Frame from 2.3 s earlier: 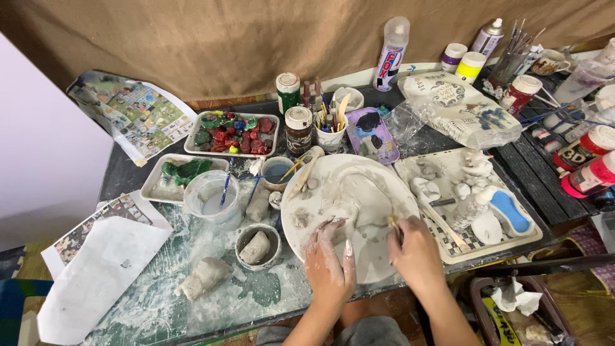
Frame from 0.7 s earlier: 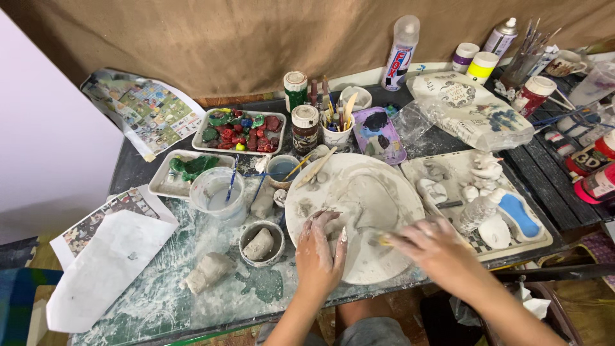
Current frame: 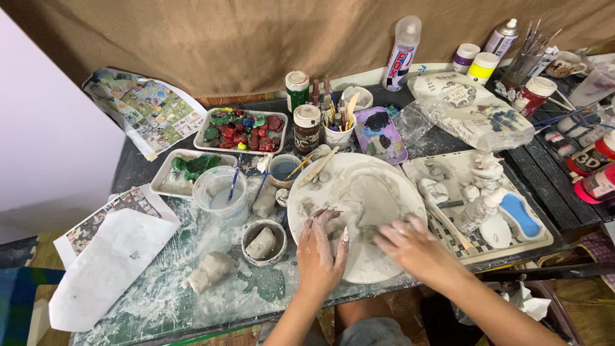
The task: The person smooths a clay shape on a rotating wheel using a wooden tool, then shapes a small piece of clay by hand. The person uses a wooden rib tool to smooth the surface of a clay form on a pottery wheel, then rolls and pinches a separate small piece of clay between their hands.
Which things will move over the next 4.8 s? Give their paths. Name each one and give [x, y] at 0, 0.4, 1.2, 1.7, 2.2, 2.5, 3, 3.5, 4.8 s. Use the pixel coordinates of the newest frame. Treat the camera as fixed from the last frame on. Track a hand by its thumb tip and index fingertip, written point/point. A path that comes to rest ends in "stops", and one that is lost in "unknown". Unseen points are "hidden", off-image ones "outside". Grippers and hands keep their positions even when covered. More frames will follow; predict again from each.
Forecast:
flat yellowish rib tool: [375, 234] [378, 235] [408, 224] [387, 255] [416, 198] [368, 199] [356, 203] [364, 197] [364, 209]
cat-head-shaped clay slab: [372, 201] [372, 201] [372, 206] [371, 214] [370, 218] [364, 226] [366, 230] [364, 210] [347, 193]
wooden modeling knife: [317, 167] [317, 167] [333, 160] [355, 158] [382, 161] [385, 167] [365, 161] [308, 175] [304, 238]
left hand: [345, 237]/[334, 213] [344, 234]/[337, 214] [322, 224]/[329, 199] [328, 230]/[316, 208] [320, 228]/[306, 205] [334, 238]/[323, 211] [331, 247]/[317, 224] [313, 227]/[302, 209] [361, 273]/[357, 251]
right hand: [408, 246]/[373, 233] [405, 254]/[378, 231] [445, 219]/[401, 218] [419, 254]/[386, 251] [432, 210]/[421, 194] [372, 212]/[361, 194] [364, 206]/[360, 199] [376, 209]/[360, 192] [365, 217]/[359, 206]

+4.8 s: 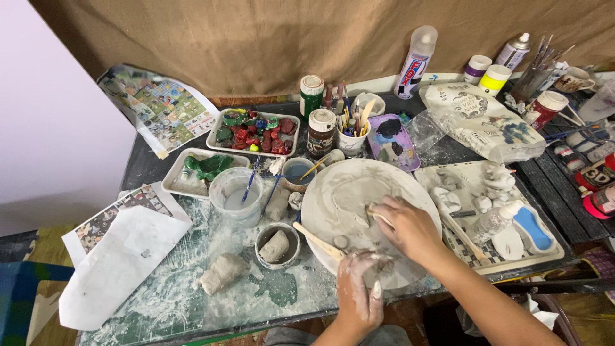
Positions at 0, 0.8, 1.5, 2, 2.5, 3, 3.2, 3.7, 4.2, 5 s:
flat yellowish rib tool: [378, 215] [374, 210] [417, 216] [383, 207] [407, 195] [369, 203] [374, 217] [388, 254] [443, 215] [445, 203]
cat-head-shaped clay slab: [360, 199] [359, 198] [361, 197] [363, 198] [371, 201] [376, 198] [372, 196] [375, 201] [387, 217] [381, 228]
wooden modeling knife: [320, 242] [322, 244] [312, 232] [308, 221] [311, 194] [319, 180] [314, 183] [308, 201] [331, 169] [349, 164]
left hand: [377, 280]/[373, 258] [384, 283]/[379, 261] [364, 264]/[360, 246] [354, 251]/[352, 239] [331, 237]/[322, 217] [337, 243]/[324, 218] [346, 250]/[331, 228] [343, 250]/[335, 230] [331, 237]/[322, 210] [334, 223]/[332, 201]
right hand: [379, 223]/[373, 212] [387, 224]/[378, 209] [412, 223]/[396, 208] [390, 216]/[382, 208] [411, 205]/[400, 195] [382, 214]/[373, 211] [388, 224]/[380, 220] [409, 248]/[401, 244] [441, 222]/[436, 208] [443, 210]/[441, 196]

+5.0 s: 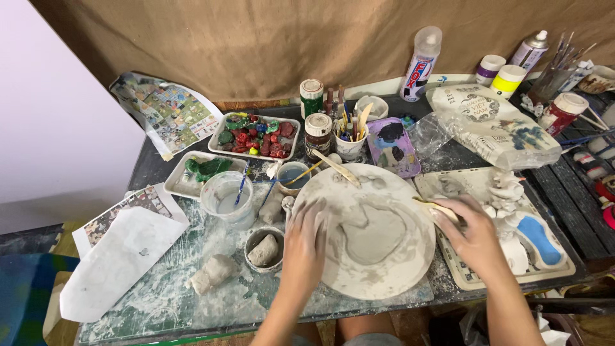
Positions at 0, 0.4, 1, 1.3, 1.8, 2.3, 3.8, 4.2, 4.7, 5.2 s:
flat yellowish rib tool: [439, 210] [409, 206] [393, 218] [390, 209] [411, 257] [419, 250] [404, 236] [405, 236] [367, 231] [359, 242]
cat-head-shaped clay slab: [372, 234] [362, 237] [357, 236] stops
wooden modeling knife: [338, 169] [367, 169] stops
left hand: [323, 229]/[320, 206] [308, 228]/[305, 206] [309, 228]/[309, 207] [310, 229]/[310, 207] [309, 230]/[309, 208] [316, 229]/[310, 209] stops
right hand: [437, 216]/[435, 202] [406, 211]/[404, 201] [393, 225]/[385, 213] [391, 214]/[385, 204] [405, 267]/[406, 261] [411, 258]/[410, 239] [429, 248]/[400, 233] [431, 248]/[400, 234] [396, 240]/[362, 229] [383, 247]/[350, 238]

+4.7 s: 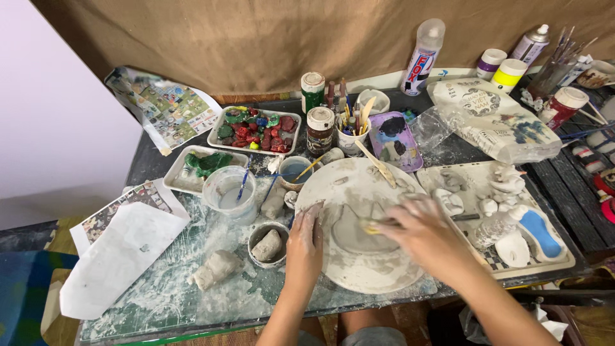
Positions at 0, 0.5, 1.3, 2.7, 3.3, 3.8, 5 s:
flat yellowish rib tool: [373, 227] [363, 238] [377, 238] [419, 227] [431, 215] [418, 224] [418, 224]
right hand: [402, 236]/[367, 225] [388, 243]/[354, 234] [408, 237]/[363, 229] [435, 222]/[420, 204] [435, 226]/[437, 208] [380, 186]/[375, 162] [391, 202]/[381, 165]

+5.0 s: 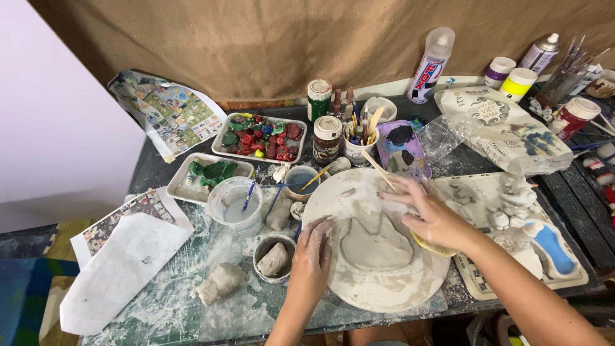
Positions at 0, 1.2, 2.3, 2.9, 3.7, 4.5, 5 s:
flat yellowish rib tool: [431, 245] [431, 245] [383, 188] [375, 192] stops
small piece of gray clay: [416, 210] [416, 210] hidden [419, 218] [421, 258] [408, 268] [406, 272]
left hand: [329, 245]/[329, 222] [340, 216]/[337, 198] [330, 221]/[328, 200] [334, 226]/[327, 202] [405, 264]/[404, 255] [398, 259]/[399, 282] [401, 267]/[395, 282]
right hand: [402, 217]/[392, 179] [442, 232]/[446, 201] [401, 208]/[396, 191] [420, 232]/[427, 203] [433, 257]/[432, 239] [421, 270]/[404, 248] [416, 266]/[389, 253]

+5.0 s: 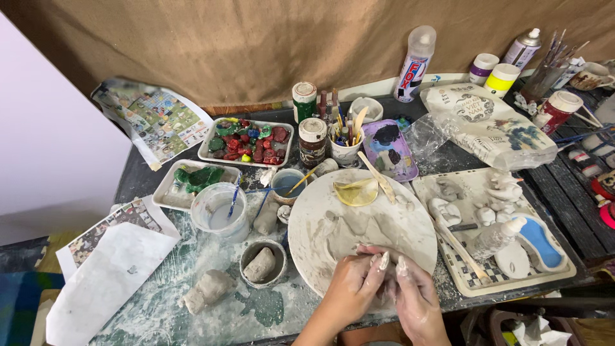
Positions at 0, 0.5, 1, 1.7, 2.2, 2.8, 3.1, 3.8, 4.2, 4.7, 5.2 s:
small piece of gray clay: [390, 269] [373, 272] [367, 272] [369, 274] [368, 277] [381, 279] [377, 279] [368, 270] [365, 267] [347, 281] [238, 274]
left hand: [384, 264]/[380, 280] [367, 262]/[371, 281] [358, 264]/[360, 279] [362, 270]/[359, 266] [366, 278]/[353, 283] [373, 275]/[364, 281] [372, 283]/[375, 273] [363, 272]/[367, 269] [371, 279]/[375, 280] [353, 280]/[360, 268] [226, 269]/[236, 252]
right hand: [400, 263]/[374, 252] [385, 274]/[374, 257] [377, 274]/[367, 260] [375, 280]/[373, 265] [373, 283]/[365, 271] [395, 274]/[381, 264] [384, 278]/[376, 267] [375, 295]/[378, 252] [374, 288]/[371, 258] [367, 311]/[359, 263] [280, 298]/[275, 266]

